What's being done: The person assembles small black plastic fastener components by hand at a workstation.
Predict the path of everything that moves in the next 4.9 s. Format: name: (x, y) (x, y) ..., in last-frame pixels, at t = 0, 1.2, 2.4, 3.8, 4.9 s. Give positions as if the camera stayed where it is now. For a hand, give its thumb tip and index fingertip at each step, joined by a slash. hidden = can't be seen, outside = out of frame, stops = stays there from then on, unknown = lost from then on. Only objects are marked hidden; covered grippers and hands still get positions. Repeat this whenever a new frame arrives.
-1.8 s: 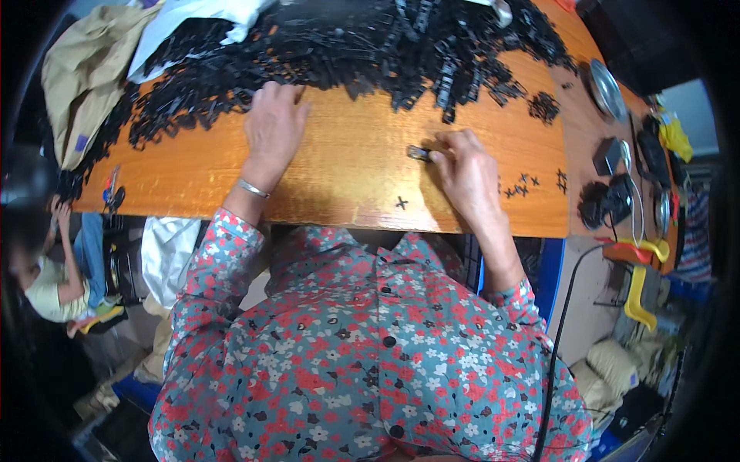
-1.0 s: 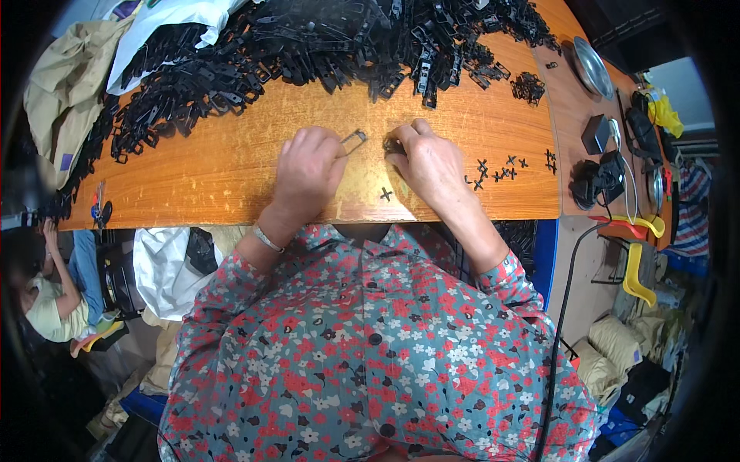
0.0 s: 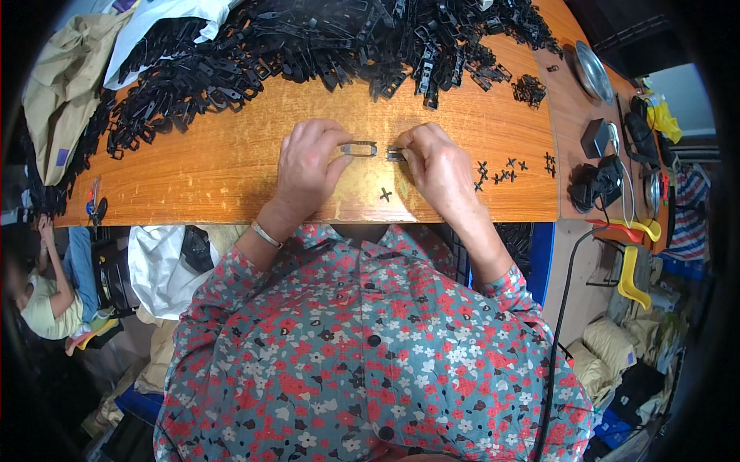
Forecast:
black plastic latch insert: (395, 154) (365, 149) (373, 166) (360, 151) hidden
black plastic rectangular frame: (358, 149) (354, 147) (371, 165) (358, 150) hidden
black plastic lever cover: hidden hidden (356, 110) (351, 145) hidden
left hand: (346, 160)/(347, 140) (355, 156)/(353, 142) (346, 114)/(352, 103) (356, 159)/(356, 132) (373, 142)/(397, 149)
right hand: (408, 154)/(408, 145) (367, 151)/(373, 142) (380, 159)/(367, 162) (350, 165)/(369, 147) (345, 193)/(339, 186)

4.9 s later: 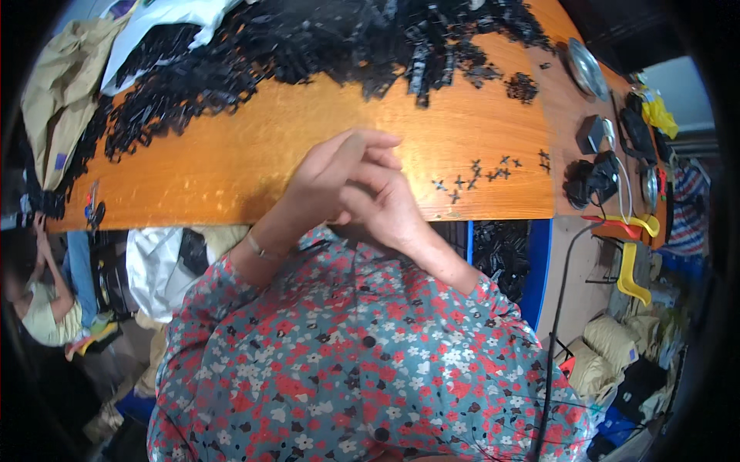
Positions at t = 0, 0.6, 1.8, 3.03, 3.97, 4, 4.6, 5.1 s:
small bunch of black plastic inserts: (474, 64) (474, 64) (466, 77) (458, 114) (475, 120) stops
large bunch of black plastic inserts: (511, 20) (511, 20) (511, 20) (511, 20) (511, 20) (511, 20) (507, 27) (496, 32)
left hand: (362, 140)/(386, 147) (303, 138)/(324, 144) (182, 246)/(184, 251) (161, 215)/(162, 211) (249, 172)/(258, 150) (248, 172)/(257, 151) (245, 190)/(252, 169) (249, 177)/(262, 155)
right hand: (336, 193)/(330, 185) (331, 199)/(332, 211) (458, 82)/(468, 68) (467, 96)/(471, 84) (539, 44)/(534, 47) (541, 40)/(534, 44) (530, 13)/(538, 23) (508, 20)/(512, 30)

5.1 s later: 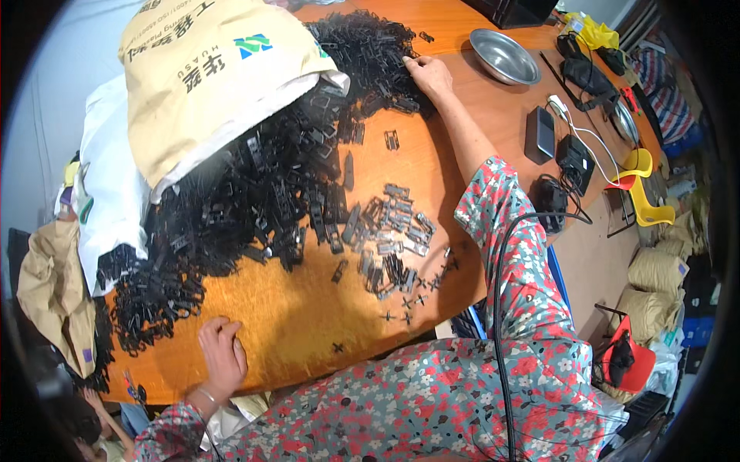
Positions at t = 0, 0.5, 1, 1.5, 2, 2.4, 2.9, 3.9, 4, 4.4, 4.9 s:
large bunch of black plastic inserts: (399, 79) (396, 132) (380, 208) (387, 196) stops
black plastic latch insert: hidden hidden hidden hidden (316, 292) (310, 295) (314, 289) (314, 283) (309, 285) (274, 313) (280, 309)
black plastic rectangular frame: hidden hidden hidden hidden hidden (212, 268) (271, 305) (275, 313) (275, 316) (271, 316) (270, 310)
left hand: (234, 342)/(235, 326) (233, 326)/(235, 312) (233, 309)/(234, 298) (237, 305)/(237, 294) (221, 297)/(218, 287) (218, 290)/(211, 275) (264, 309)/(261, 302) (277, 320)/(268, 319) (280, 324)/(273, 328) (276, 320)/(261, 305) (274, 319)/(257, 300)
right hand: (404, 59)/(415, 64) (404, 106)/(414, 102) (377, 186)/(375, 174) (351, 250)/(346, 242) (322, 300)/(324, 292) (321, 302)/(324, 298) (326, 294)/(328, 291) (324, 285)/(328, 278) (322, 288)/(325, 282) (282, 312)/(282, 305) (281, 304)/(278, 296)

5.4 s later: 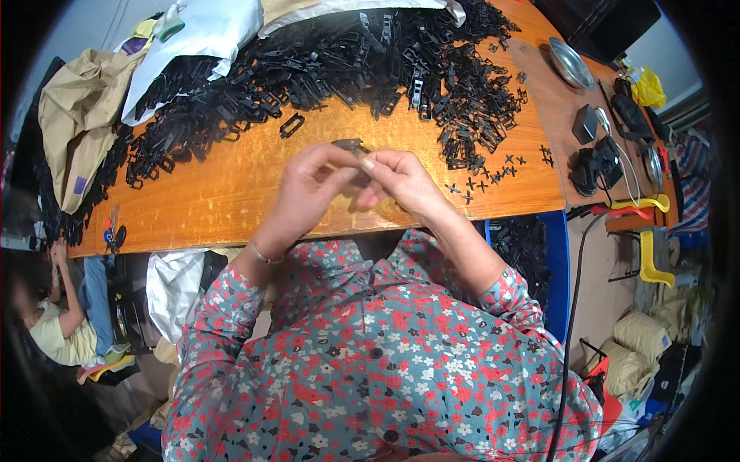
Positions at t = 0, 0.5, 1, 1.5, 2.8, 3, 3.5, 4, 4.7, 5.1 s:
black plastic latch insert: (362, 159) (374, 177) (374, 179) (366, 148) (351, 159) (346, 159) (341, 203) (319, 217) (291, 252) hidden
black plastic rectangular frame: (360, 159) (373, 177) (373, 179) (365, 148) (349, 157) (344, 157) (339, 204) (317, 217) (289, 252) hidden
black plastic lever cover: hidden hidden hidden (339, 152) (342, 150) (339, 152) (338, 203) (316, 216) (287, 251) hidden
left hand: (351, 171)/(352, 163) (338, 102)/(345, 87) (340, 105)/(343, 97) (351, 160)/(351, 143) (349, 162)/(345, 132) (345, 162)/(343, 136) (329, 147)/(368, 159) (295, 161)/(318, 162) (248, 208)/(267, 210) (188, 278)/(190, 282)
right hand: (364, 161)/(356, 175) (387, 164)/(371, 176) (385, 167)/(371, 179) (378, 142)/(361, 147) (349, 176)/(366, 152) (340, 177)/(349, 153) (333, 212)/(331, 210) (315, 229)/(319, 231) (308, 249)/(303, 245) (384, 164)/(386, 159)

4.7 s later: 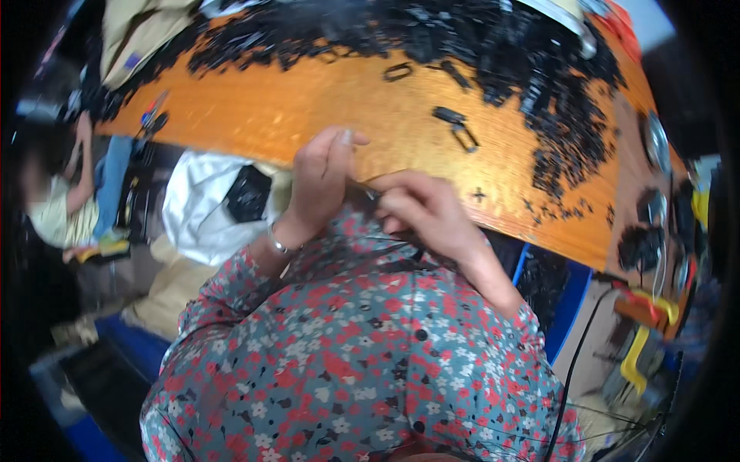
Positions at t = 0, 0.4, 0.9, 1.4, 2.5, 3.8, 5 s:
black plastic rectangular frame: (465, 137) (465, 137) (462, 135) (451, 148) (475, 148) (483, 163) (490, 150)
black plastic latch insert: hidden hidden hidden (458, 156) (494, 158) (484, 164) (489, 150)
black plastic lever cover: (456, 75) (456, 75) (456, 75) (456, 75) (456, 75) (456, 75) (456, 138)
left hand: (334, 133)/(351, 143) (223, 187)/(222, 192) (415, 138)/(417, 136) (456, 155)/(459, 146) (472, 166)/(476, 137) (476, 155)/(490, 147) (466, 157)/(472, 142)
right hand: (384, 199)/(377, 193) (482, 146)/(484, 142) (472, 146)/(480, 144) (466, 161)/(469, 163) (494, 163)/(497, 166) (484, 166)/(475, 175) (484, 154)/(476, 143)

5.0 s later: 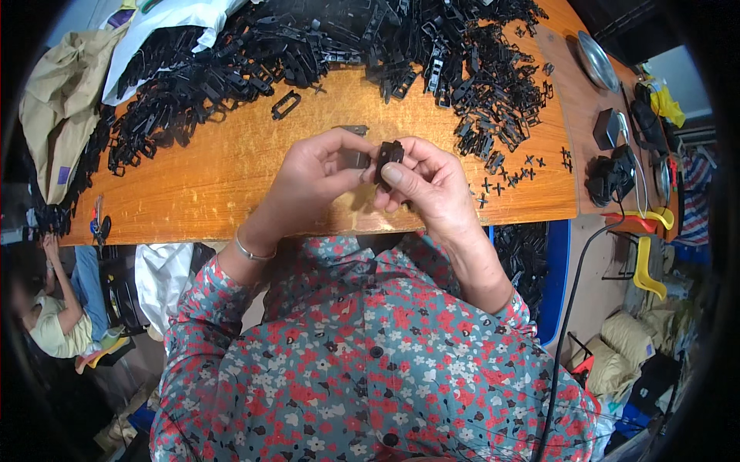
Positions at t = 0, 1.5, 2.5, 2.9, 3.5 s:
black plastic rectangular frame: (388, 164) (375, 165) (359, 179) (351, 194) (339, 217)
black plastic latch insert: (391, 162) (377, 167) (361, 180) (353, 195) (341, 217)
black plastic lever cover: (354, 159) (368, 157) (353, 176) (346, 192) (335, 216)
left hand: (370, 175)/(374, 155) (364, 172)/(370, 132) (328, 114)/(372, 125) (367, 148)/(398, 161) (310, 159)/(336, 165)
right hand: (384, 170)/(376, 158) (359, 180)/(390, 165) (353, 188)/(350, 184) (351, 214)/(346, 203) (341, 227)/(340, 227)

